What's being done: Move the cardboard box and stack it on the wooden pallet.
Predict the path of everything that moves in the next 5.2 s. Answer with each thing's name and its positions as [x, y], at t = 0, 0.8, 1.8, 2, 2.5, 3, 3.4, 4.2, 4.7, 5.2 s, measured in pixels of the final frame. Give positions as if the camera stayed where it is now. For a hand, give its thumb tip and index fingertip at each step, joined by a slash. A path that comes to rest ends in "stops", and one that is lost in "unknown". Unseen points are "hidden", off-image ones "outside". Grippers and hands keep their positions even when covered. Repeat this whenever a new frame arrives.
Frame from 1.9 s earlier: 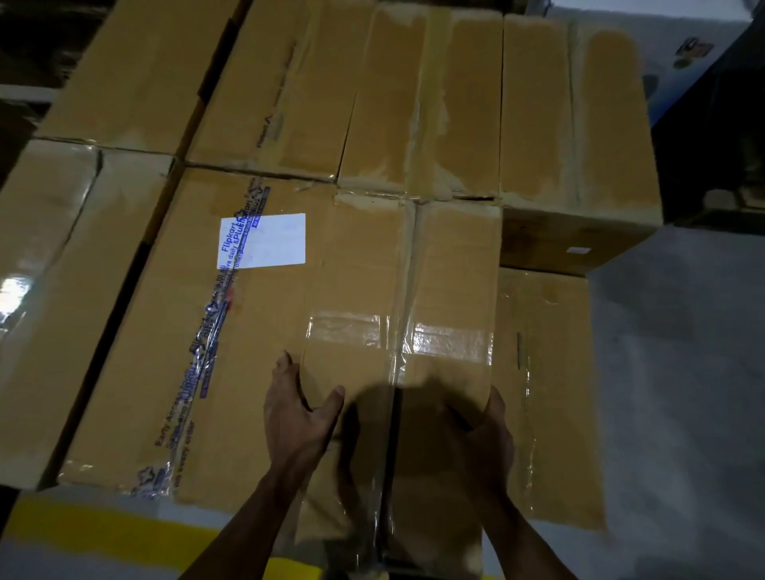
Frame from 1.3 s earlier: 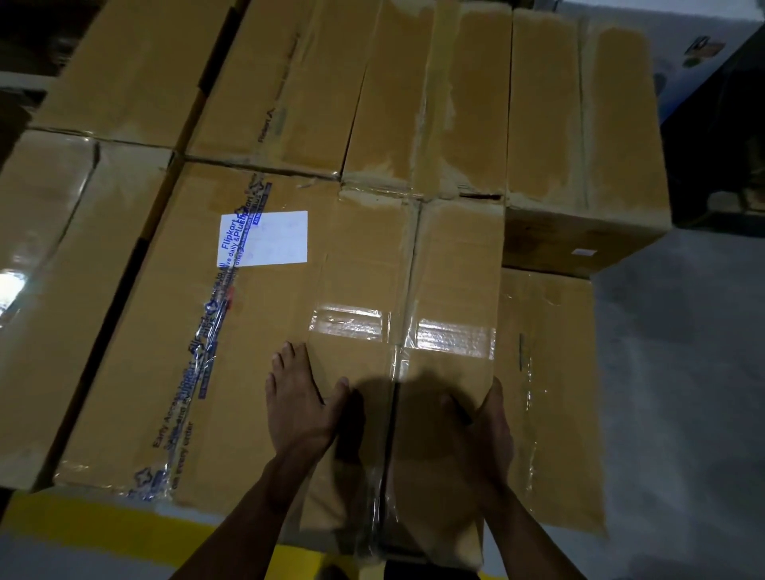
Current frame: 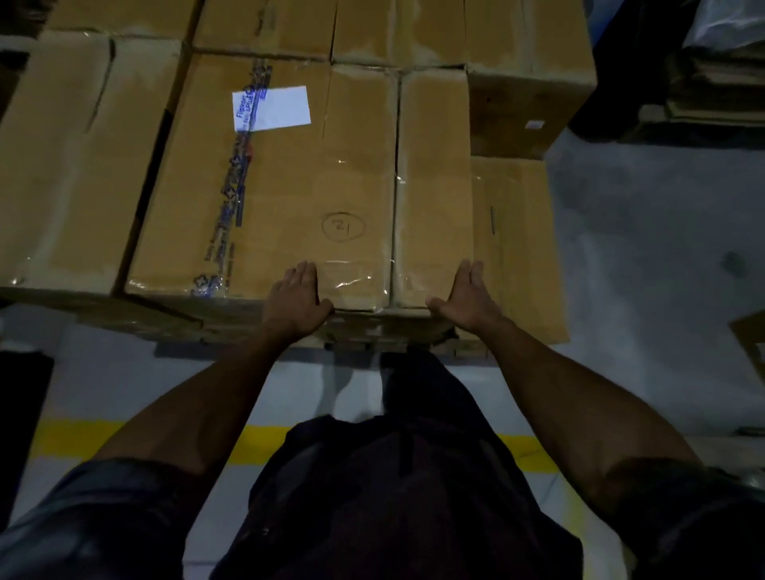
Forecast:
left hand: [330, 298]/[309, 264] [326, 314]/[314, 269] [325, 311]/[315, 267] [320, 308]/[311, 264] [323, 305]/[309, 261] [327, 298]/[309, 260] [330, 334]/[324, 295] [536, 428]/[518, 393] [742, 408]/[696, 367] outside
right hand: [425, 301]/[466, 261] [428, 314]/[467, 268] [429, 310]/[466, 270] [429, 309]/[466, 271] [432, 310]/[470, 268] [453, 305]/[472, 280] [440, 377]/[467, 363] [609, 496]/[640, 487] outside outside

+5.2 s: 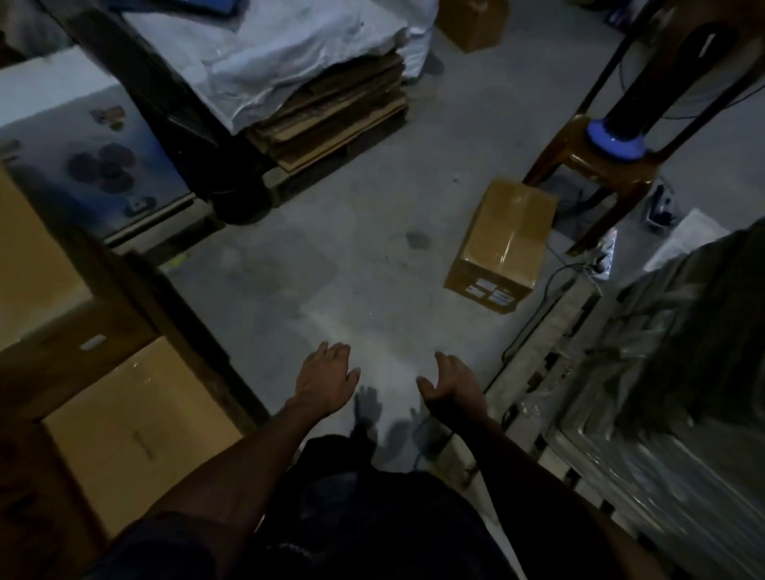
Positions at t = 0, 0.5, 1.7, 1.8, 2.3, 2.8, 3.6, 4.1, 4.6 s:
brown cardboard box with clear tape: [503, 244] [503, 244] [503, 244] [503, 244] [503, 244] [503, 244] [499, 244] [495, 244] [472, 201]
left hand: [357, 364]/[344, 340] [396, 214]/[385, 203] [534, 80]/[527, 91] [551, 80]/[538, 94] [594, 109]/[602, 118] [595, 121]/[601, 137] [533, 231]/[548, 245] [529, 224]/[534, 239] [512, 179]/[528, 193]
right hand: [418, 375]/[440, 355] [446, 228]/[462, 227] [536, 129]/[549, 148] [544, 132]/[556, 152] [572, 141]/[575, 164] [552, 116]/[539, 136] [498, 214]/[469, 220] [495, 215]/[474, 224] [467, 170]/[447, 176]

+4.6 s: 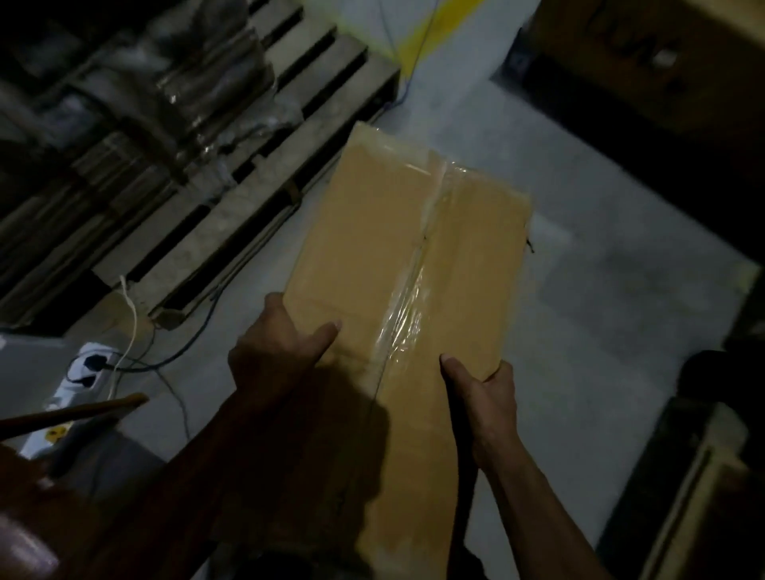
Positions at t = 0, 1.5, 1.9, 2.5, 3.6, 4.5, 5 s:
brown cardboard box with clear tape: [388, 353] outside outside outside outside outside outside
left hand: [339, 316]/[288, 307] outside outside outside outside outside outside
right hand: [445, 357]/[478, 356] outside outside outside outside outside outside

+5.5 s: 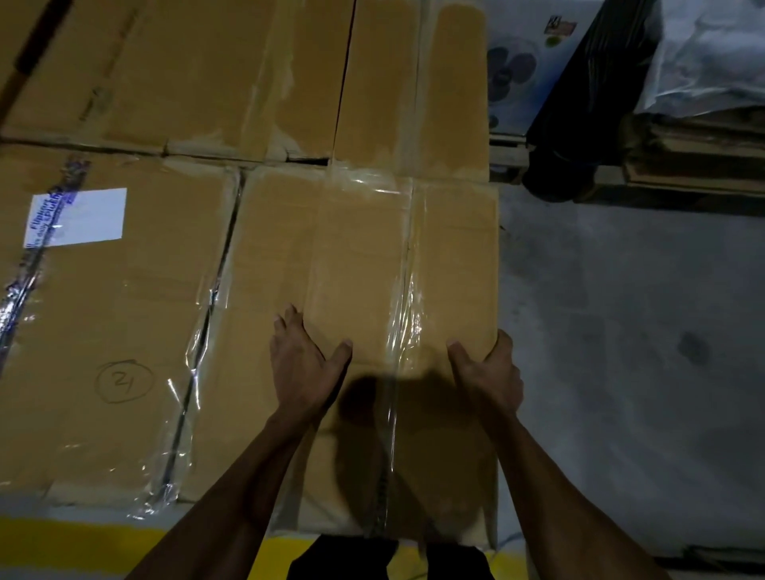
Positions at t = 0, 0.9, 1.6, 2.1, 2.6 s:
brown cardboard box with clear tape: [400, 341] [397, 338] [395, 360] [395, 376] [394, 360]
left hand: [348, 340]/[291, 308] [348, 332]/[302, 301] [317, 499]/[289, 437] [304, 507]/[287, 447] [302, 501]/[284, 450]
right hand: [448, 336]/[495, 329] [446, 329]/[498, 317] [438, 516]/[476, 455] [442, 520]/[476, 463] [443, 524]/[478, 467]

